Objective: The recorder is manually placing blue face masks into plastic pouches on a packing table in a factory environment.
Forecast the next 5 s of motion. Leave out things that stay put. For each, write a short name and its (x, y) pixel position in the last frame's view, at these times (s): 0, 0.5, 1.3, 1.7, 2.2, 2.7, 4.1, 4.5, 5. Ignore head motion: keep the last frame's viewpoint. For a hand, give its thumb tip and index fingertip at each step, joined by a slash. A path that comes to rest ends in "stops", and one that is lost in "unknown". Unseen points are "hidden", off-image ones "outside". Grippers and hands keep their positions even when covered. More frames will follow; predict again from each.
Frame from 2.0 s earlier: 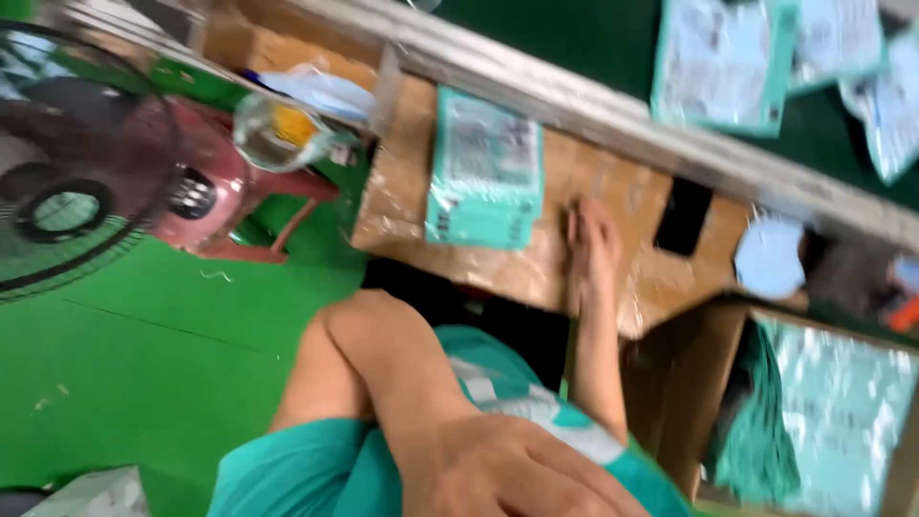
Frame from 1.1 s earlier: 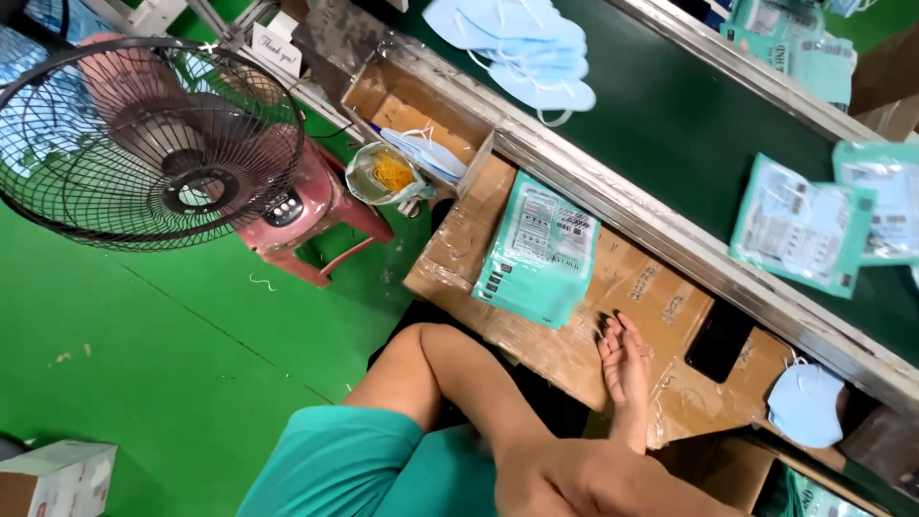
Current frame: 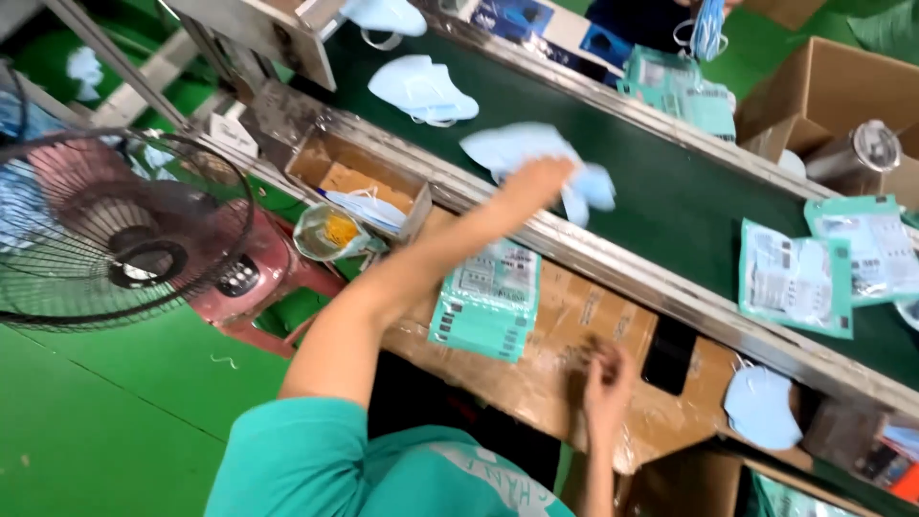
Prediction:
stack of blue face masks: (538, 161) (606, 383) (576, 368) (580, 360) (594, 358) (545, 323) (520, 316) (548, 282) (540, 312)
teal printed plastic pouch: (497, 280) (497, 280) (497, 280) (497, 280) (497, 280) (481, 270) (498, 263) (529, 291) (524, 333)
left hand: (561, 193)/(576, 175) (579, 401)/(601, 315) (566, 380)/(576, 314) (555, 403)/(573, 336) (550, 373)/(560, 326) (468, 313)/(477, 307) (505, 319)/(505, 313) (529, 356)/(534, 349) (544, 326)/(549, 308)
right hand: (596, 361)/(613, 343) (598, 390)/(622, 368) (566, 377)/(630, 353) (568, 378)/(637, 365) (598, 396)/(611, 387) (571, 340)/(574, 325) (533, 353)/(531, 346) (549, 333)/(541, 328) (550, 354)/(559, 341)

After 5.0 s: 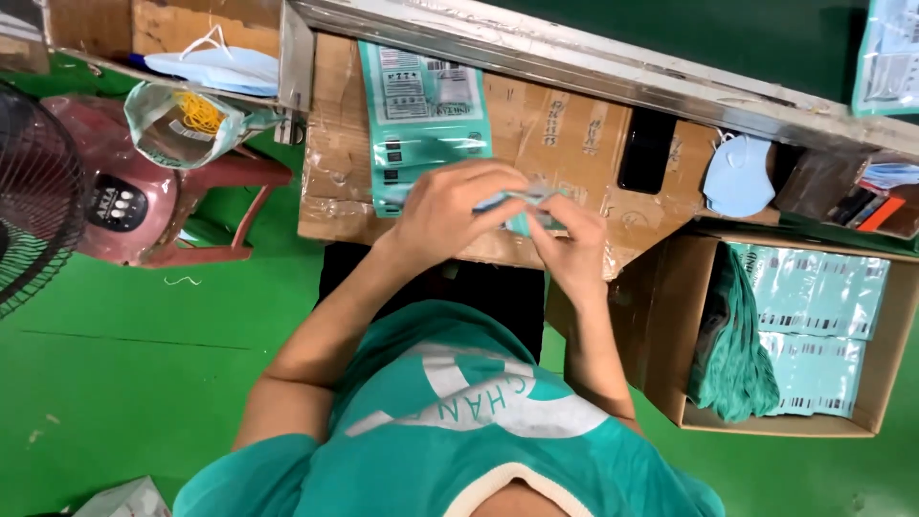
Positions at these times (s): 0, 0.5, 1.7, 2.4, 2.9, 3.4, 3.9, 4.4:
stack of blue face masks: (508, 171) (504, 238) (488, 229) (504, 167) hidden hidden hidden hidden
teal printed plastic pouch: (495, 205) (519, 223) (483, 221) (509, 154) (855, 78) stops
stack of blue face masks: hidden hidden hidden hidden outside outside (592, 195) (574, 220)
left hand: (518, 199)/(519, 172) (483, 187)/(486, 178) (493, 199)/(490, 192) (477, 89)/(474, 84) outside outside (559, 234)/(570, 132) (552, 240)/(560, 157)
right hand: (533, 207)/(540, 191) (582, 184)/(584, 184) (508, 214)/(512, 206) (557, 172)/(565, 153) (569, 153)/(562, 140) (601, 178)/(609, 157) (569, 215)/(613, 173) (555, 229)/(618, 184)

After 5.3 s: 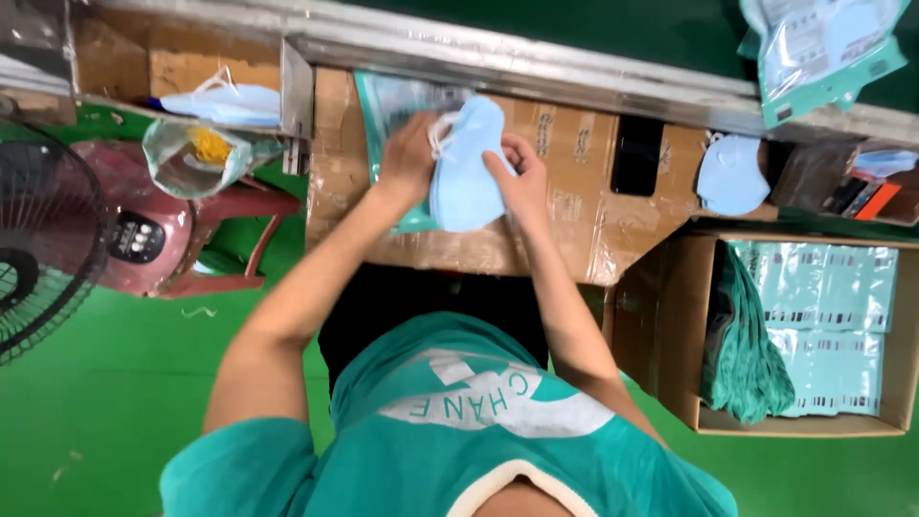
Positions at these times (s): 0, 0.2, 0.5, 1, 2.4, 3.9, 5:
stack of blue face masks: (468, 165) (477, 196) (496, 211) (511, 220) (497, 260) (429, 218) hidden
teal printed plastic pouch: (402, 122) (416, 134) (479, 157) (500, 146) (512, 246) (433, 198) (720, 90)
left hand: (437, 152)/(444, 137) (446, 173)/(449, 161) (481, 209)/(480, 203) (494, 215)/(488, 199) (462, 209)/(466, 196) (379, 178)/(383, 174) unknown
right hand: (492, 160)/(494, 144) (492, 185)/(493, 175) (507, 201)/(517, 193) (520, 198)/(558, 170) (554, 225)/(559, 215) (553, 230)/(557, 223) (547, 195)/(547, 184)

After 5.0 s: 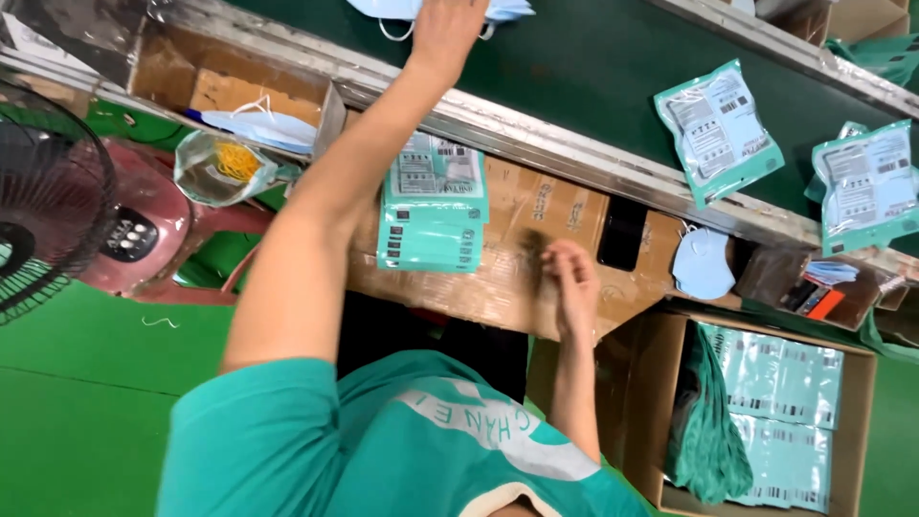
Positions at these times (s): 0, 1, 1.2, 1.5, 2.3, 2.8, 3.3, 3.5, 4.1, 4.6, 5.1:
stack of blue face masks: hidden (560, 288) (566, 290) (562, 280) (557, 277) (552, 259) (552, 259) (541, 260) (532, 273) (533, 286) (533, 254)
right hand: (555, 256)/(557, 245) (546, 300)/(598, 260) (545, 306)/(612, 262) (539, 310)/(613, 262) (537, 296)/(594, 257) (546, 268)/(545, 275) (547, 269)/(546, 274) (554, 277)/(552, 281) (580, 288)/(579, 299) (571, 291)/(568, 306) (644, 313)/(644, 330)

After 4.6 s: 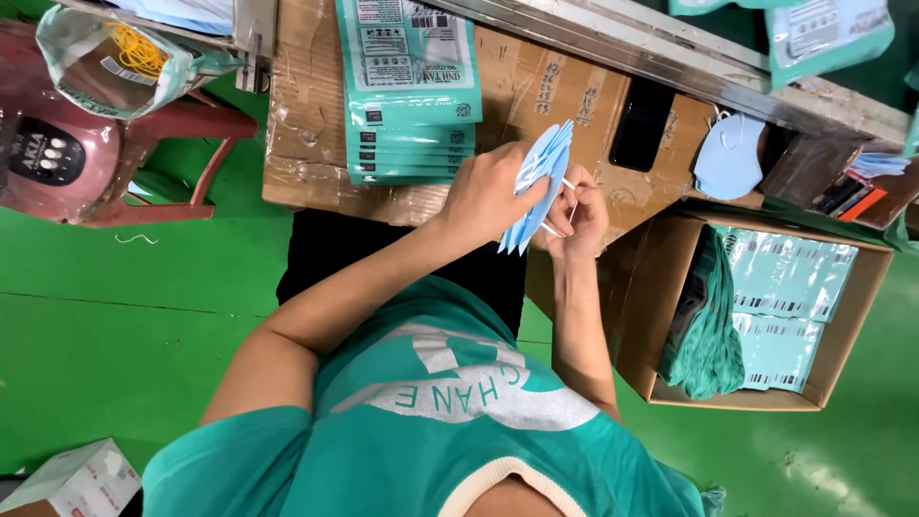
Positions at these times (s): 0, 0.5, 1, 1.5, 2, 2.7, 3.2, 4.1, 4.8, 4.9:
stack of blue face masks: (538, 184) (538, 142) (530, 145) (539, 147) (599, 176) (578, 166) (568, 178) (481, 104) (505, 168) (517, 155)
teal printed plastic pouch: (409, 52) (409, 52) (409, 52) (409, 52) (409, 52) (409, 52) (409, 52) (403, 23) (517, 78) (519, 52)
left hand: (544, 178)/(537, 158) (484, 112)/(490, 110) (475, 114)/(481, 108) (484, 119)/(491, 112) (589, 217)/(585, 172) (550, 192)/(550, 123) (547, 244)/(580, 198) (426, 89)/(432, 74) (506, 161)/(511, 152) (503, 170)/(502, 153)
right hand: (580, 187)/(575, 204) (665, 212)/(661, 232) (650, 202)/(649, 221) (659, 200)/(655, 208) (623, 215)/(613, 172) (548, 196)/(599, 152) (533, 198)/(601, 144) (520, 100)/(523, 72) (519, 153)/(533, 144) (529, 152)/(538, 139)

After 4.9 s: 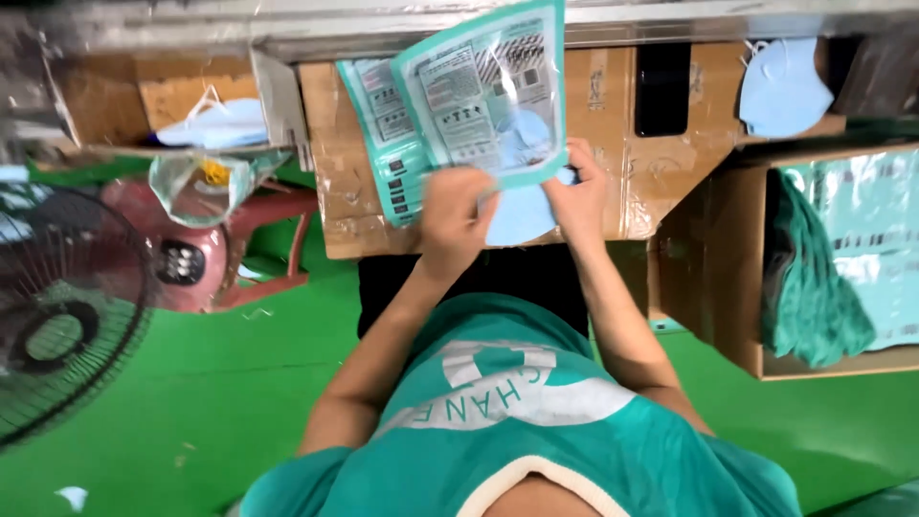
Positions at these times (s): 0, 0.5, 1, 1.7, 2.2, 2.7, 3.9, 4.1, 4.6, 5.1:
stack of blue face masks: (523, 180) (516, 169) (492, 152) (490, 195) (489, 230) (483, 212) outside hidden hidden hidden
teal printed plastic pouch: (484, 98) (473, 106) (437, 76) (494, 193) (489, 213) (461, 202) outside outside outside hidden
stack of blue face masks: hidden outside outside outside outside hidden outside outside (551, 186) (585, 182)
left hand: (503, 202)/(494, 189) (495, 193)/(486, 175) (465, 164)/(451, 146) (510, 191)/(508, 162) (441, 172)/(441, 166) (461, 177)/(462, 173) outside outside (564, 214)/(598, 189) (561, 212)/(550, 128)
right hand: (533, 174)/(538, 159) (523, 154)/(557, 119) (515, 187)/(506, 169) (521, 203)/(530, 180) (557, 180)/(561, 175) (506, 201)/(510, 189) (676, 39)/(668, 14) (554, 98)/(551, 70) (567, 188)/(575, 154) (563, 208)/(611, 143)

